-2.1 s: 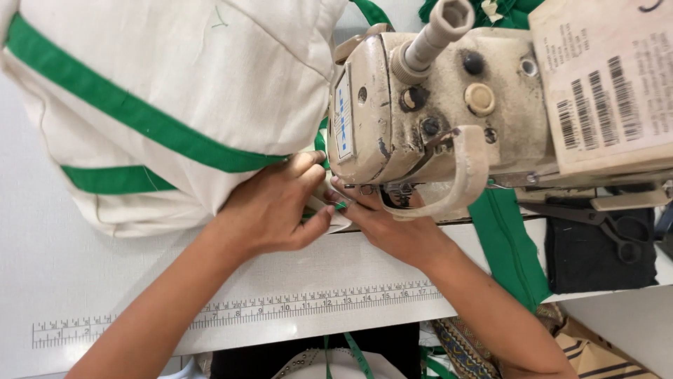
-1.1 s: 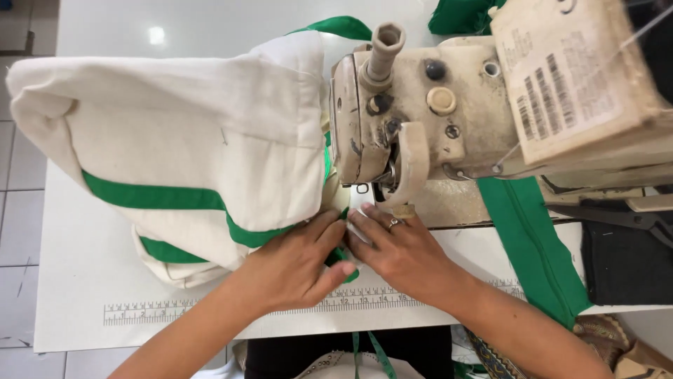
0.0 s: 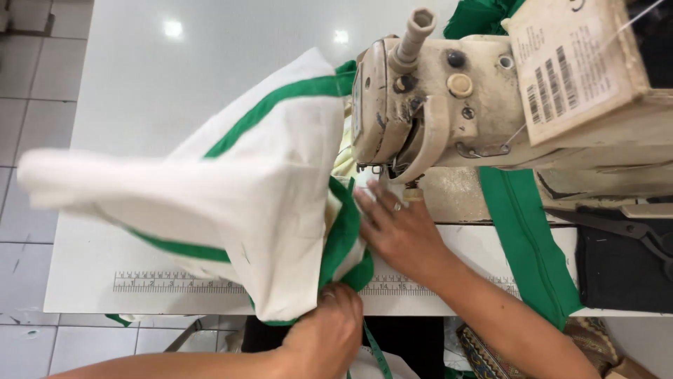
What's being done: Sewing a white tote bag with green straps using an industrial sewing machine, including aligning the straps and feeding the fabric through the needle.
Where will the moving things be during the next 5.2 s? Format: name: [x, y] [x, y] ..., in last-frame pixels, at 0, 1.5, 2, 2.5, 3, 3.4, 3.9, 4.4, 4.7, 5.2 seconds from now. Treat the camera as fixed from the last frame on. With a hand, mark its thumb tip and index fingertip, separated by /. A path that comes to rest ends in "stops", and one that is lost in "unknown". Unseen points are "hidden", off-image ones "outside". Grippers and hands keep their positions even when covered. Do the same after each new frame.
white tote bag with green straps: [231, 195] [209, 153] [209, 148] [210, 154] [215, 153] [213, 154] [217, 155] [219, 169] stops
left hand: [349, 320]/[339, 303] [363, 222]/[352, 186] [366, 223]/[354, 179] [366, 231]/[356, 191] [365, 232]/[361, 199] [362, 239]/[367, 197] [366, 225]/[362, 180] [360, 240]/[362, 239] [373, 248]/[364, 194] [361, 231]/[357, 183]
right hand: [361, 223]/[353, 216] [372, 212]/[351, 195] [373, 210]/[357, 200] [382, 210]/[363, 206] [383, 213]/[366, 212] [379, 224]/[372, 212] [388, 213]/[375, 187] [379, 226]/[352, 200] [377, 212]/[369, 212] [378, 202]/[361, 199]

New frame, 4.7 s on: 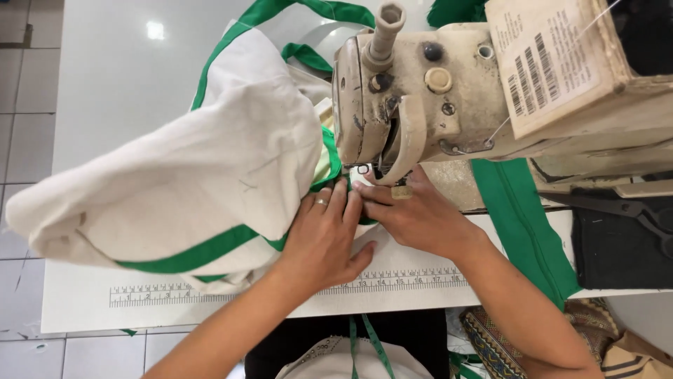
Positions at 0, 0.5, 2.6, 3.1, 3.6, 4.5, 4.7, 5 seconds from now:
white tote bag with green straps: [205, 179] [206, 180] [92, 211] [86, 212] [88, 206] [87, 206] [100, 200] [88, 203]
black tailor scissors: [629, 207] [629, 207] [629, 207] [632, 212] [626, 263] [317, 283] [341, 306] [323, 351]
left hand: [369, 245]/[356, 191] [357, 228]/[349, 181] [253, 193]/[256, 185] [240, 192]/[253, 182] [268, 204]/[272, 209] [271, 181]/[269, 184] [305, 198]/[269, 197] [269, 197]/[262, 209]
right hand: [371, 208]/[362, 209] [371, 198]/[354, 196] unknown

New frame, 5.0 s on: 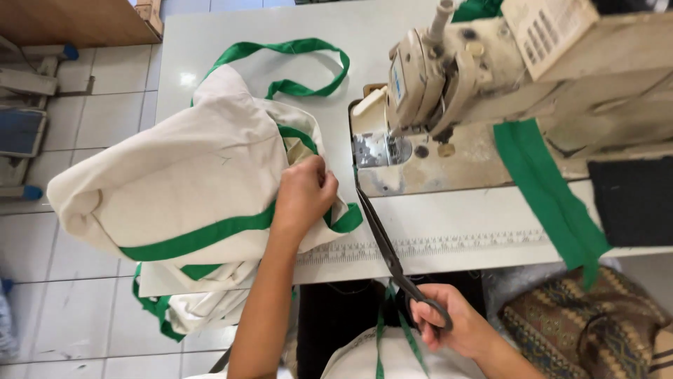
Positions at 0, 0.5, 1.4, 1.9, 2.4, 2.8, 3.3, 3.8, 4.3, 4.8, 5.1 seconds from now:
white tote bag with green straps: [195, 177] [208, 183] [46, 347] outside [176, 243] [231, 208] [136, 325] outside outside outside outside
black tailor scissors: [393, 265] [396, 274] [365, 289] [449, 242] [546, 186] stops
left hand: [327, 174]/[322, 184] [320, 187]/[319, 195] outside/[43, 378] outside [103, 17]/outside [232, 243]/[205, 215] outside outside outside [145, 315]/[149, 318] outside
right hand: [414, 305]/[420, 320] [370, 312]/[382, 321] [403, 311]/[402, 298] unknown

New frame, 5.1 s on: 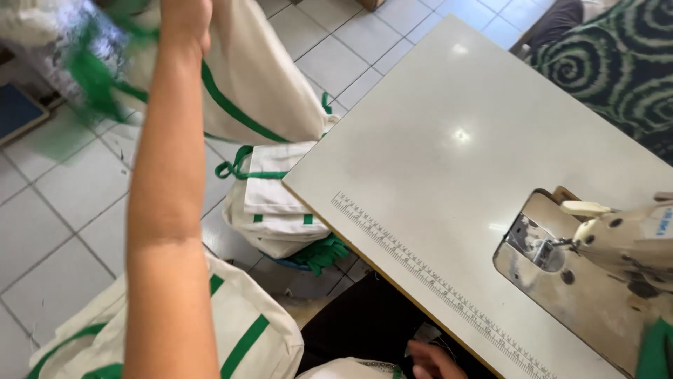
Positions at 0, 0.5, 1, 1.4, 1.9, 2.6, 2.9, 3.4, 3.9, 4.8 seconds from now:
white tote bag with green straps: [237, 79] [402, 139] [406, 146] [400, 153] [390, 206] [435, 211] [462, 208] [421, 204] [414, 208] [449, 234]
left hand: [200, 16]/[188, 7] [362, 230]/[344, 231] [408, 255]/[431, 231] [384, 133]/[400, 88] [490, 168]/[492, 102] [450, 214]/[452, 223] [438, 211]/[467, 205] [457, 232]/[460, 225] [469, 219]/[498, 183] [479, 272]/[522, 266]
right hand: [415, 368]/[412, 341] [475, 373]/[469, 352] [423, 293]/[432, 263] [474, 340]/[460, 317] outside [508, 254]/[518, 251] [377, 341]/[402, 319] [452, 294]/[434, 268] [470, 298]/[452, 283] [481, 310]/[505, 283]

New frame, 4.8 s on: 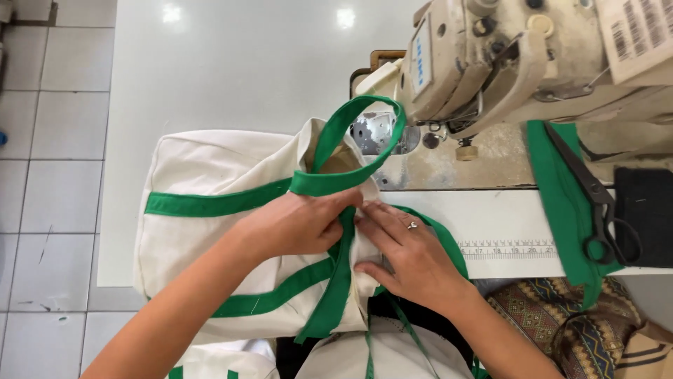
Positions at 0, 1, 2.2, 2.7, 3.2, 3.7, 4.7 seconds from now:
white tote bag with green straps: [258, 232] [286, 211] [312, 205] [305, 206] [308, 197] [303, 195] [302, 205]
left hand: [334, 225]/[368, 186] [398, 164]/[396, 166] [373, 122]/[382, 90] [381, 133]/[381, 111] [382, 171]/[400, 160] [398, 185]/[401, 173] [397, 216]/[398, 195]
right hand: [352, 266]/[357, 221] [372, 244]/[365, 206] [410, 211]/[400, 170] [407, 211]/[396, 173] [425, 189]/[412, 190] [434, 181]/[408, 182] [401, 159]/[397, 154]

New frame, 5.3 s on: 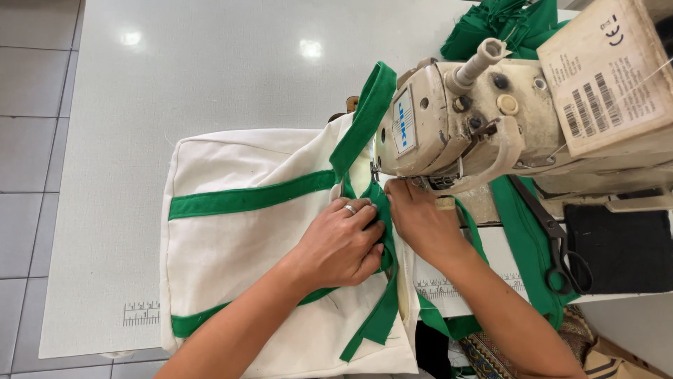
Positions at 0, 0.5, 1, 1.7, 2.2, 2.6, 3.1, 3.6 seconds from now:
white tote bag with green straps: [284, 247] [283, 252] [286, 253] [281, 250] [283, 247] [280, 247] [280, 245] [279, 233]
right hand: [397, 186]/[400, 192] [392, 193]/[393, 198] [387, 200]/[392, 198] [384, 188]/[398, 195] [383, 192]/[393, 192] [380, 193]/[388, 190] [386, 184]/[392, 187] [444, 169]/[441, 170]

